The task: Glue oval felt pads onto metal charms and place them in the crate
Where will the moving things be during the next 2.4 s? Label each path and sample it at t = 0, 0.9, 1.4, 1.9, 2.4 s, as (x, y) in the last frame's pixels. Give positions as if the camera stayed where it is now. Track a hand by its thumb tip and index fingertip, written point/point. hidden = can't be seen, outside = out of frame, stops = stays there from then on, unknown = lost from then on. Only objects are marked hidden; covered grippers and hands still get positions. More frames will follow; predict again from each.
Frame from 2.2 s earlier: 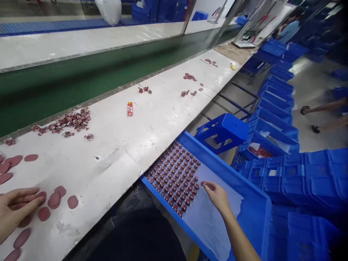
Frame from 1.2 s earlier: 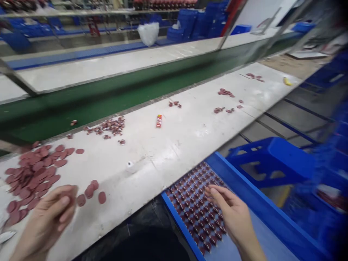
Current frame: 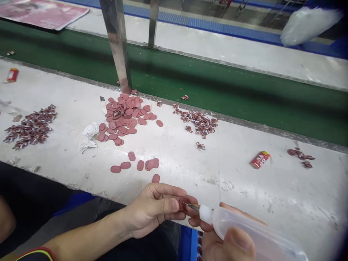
clear plastic glue bottle: (253, 236) (261, 246) (262, 250) (264, 254) (199, 183)
oval red felt pad: (183, 204) (187, 207) (187, 208) (188, 209) (174, 186)
left hand: (182, 204)/(186, 194) (185, 207)/(187, 196) (185, 209)/(188, 198) (186, 209)/(188, 198) (173, 185)/(176, 178)
right hand: (227, 209)/(223, 216) (240, 231)/(233, 218) (243, 228)/(231, 220) (233, 231)/(228, 224) (209, 175)/(197, 179)

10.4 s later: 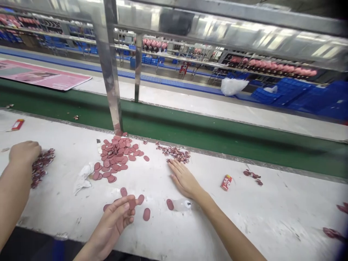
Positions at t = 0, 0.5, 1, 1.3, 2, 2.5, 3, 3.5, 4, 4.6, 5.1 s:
clear plastic glue bottle: (182, 205) (182, 205) (183, 210) (205, 228) (195, 229) (193, 230) (194, 230) (195, 230) (196, 231) (197, 205) (197, 205)
oval red felt pad: (131, 203) (130, 201) (146, 209) (155, 217) (159, 224) (158, 224) (158, 223) (158, 222) (158, 222) (144, 206) (136, 207)
small bunch of metal charms: (173, 164) (174, 183) stops
left hand: (131, 202)/(133, 197) (129, 199)/(132, 195) (144, 208)/(147, 202) (153, 217)/(157, 209) (156, 223)/(163, 216) (155, 224)/(161, 216) (155, 222)/(161, 215) (154, 221)/(161, 215) (154, 221)/(160, 215) (141, 205)/(146, 201) (134, 205)/(139, 202)
right hand: (169, 177)/(167, 166) (212, 198)/(200, 197) (188, 204)/(175, 201) (207, 226)/(187, 216) (187, 218)/(182, 218) (185, 219)/(176, 214) (186, 225)/(180, 213) (186, 217)/(181, 219) (189, 217)/(184, 221) (200, 217)/(189, 212) (142, 139)/(143, 139)

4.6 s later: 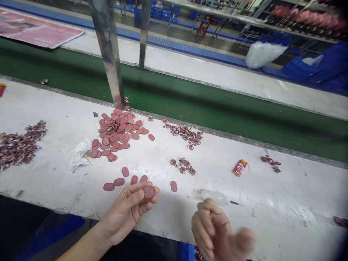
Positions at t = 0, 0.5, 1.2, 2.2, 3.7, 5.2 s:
oval red felt pad: (148, 191) (139, 194) (93, 190) (153, 210) (160, 216) outside
red and silver metal charm: (127, 100) (127, 100) (140, 102) (162, 209) (163, 213) outside
left hand: (146, 191)/(151, 185) (137, 193)/(144, 187) (5, 158)/(40, 148) (152, 210)/(155, 199) (158, 217)/(156, 224) unknown
right hand: (217, 208)/(200, 199) (147, 113)/(150, 113) (136, 100)/(138, 102) (162, 214)/(157, 205) (162, 223)/(158, 215) outside

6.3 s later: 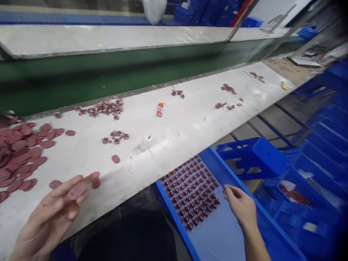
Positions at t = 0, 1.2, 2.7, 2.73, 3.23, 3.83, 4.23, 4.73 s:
clear plastic glue bottle: (146, 143) (136, 171) (128, 179) (128, 179) (128, 178) (149, 148) (150, 141) (150, 141)
oval red felt pad: (78, 190) (86, 197) (84, 198) (85, 198) (86, 199) (85, 196) (73, 191) (68, 187)
red and silver metal charm: (10, 114) (10, 114) (10, 114) (10, 114) (10, 114) (10, 114) (10, 114) (76, 83)
left hand: (70, 196)/(78, 178) (84, 200)/(97, 183) (83, 199)/(97, 183) (83, 199)/(97, 183) (84, 199)/(98, 183) (85, 196)/(96, 181) (70, 189)/(82, 178) unknown
right hand: (223, 182)/(222, 183) (103, 174)/(108, 172) (101, 179)/(104, 177) (101, 179)/(104, 176) (106, 174)/(109, 182) (152, 140)/(139, 147) (165, 142)/(145, 155) (71, 76)/(76, 76)

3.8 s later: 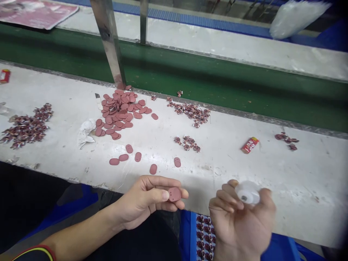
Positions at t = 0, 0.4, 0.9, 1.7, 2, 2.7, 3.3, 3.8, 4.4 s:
clear plastic glue bottle: (248, 194) (245, 184) stops
oval red felt pad: (174, 194) (158, 177) (156, 170) (153, 160) (171, 178) (179, 186) (177, 189) (178, 190) (192, 196)
red and silver metal charm: (180, 94) (180, 94) (194, 84) (177, 163) (180, 178) (187, 187) (185, 189) (186, 192) (201, 200)
left hand: (174, 194)/(181, 185) (158, 174)/(164, 169) unknown
right hand: (264, 192)/(235, 184) (324, 227)/(249, 203) (192, 73)/(194, 74) (176, 164)/(170, 165) (178, 177)/(174, 174) (182, 191)/(177, 179) (181, 193)/(175, 181) (181, 195)/(179, 187) (204, 199)/(197, 193)

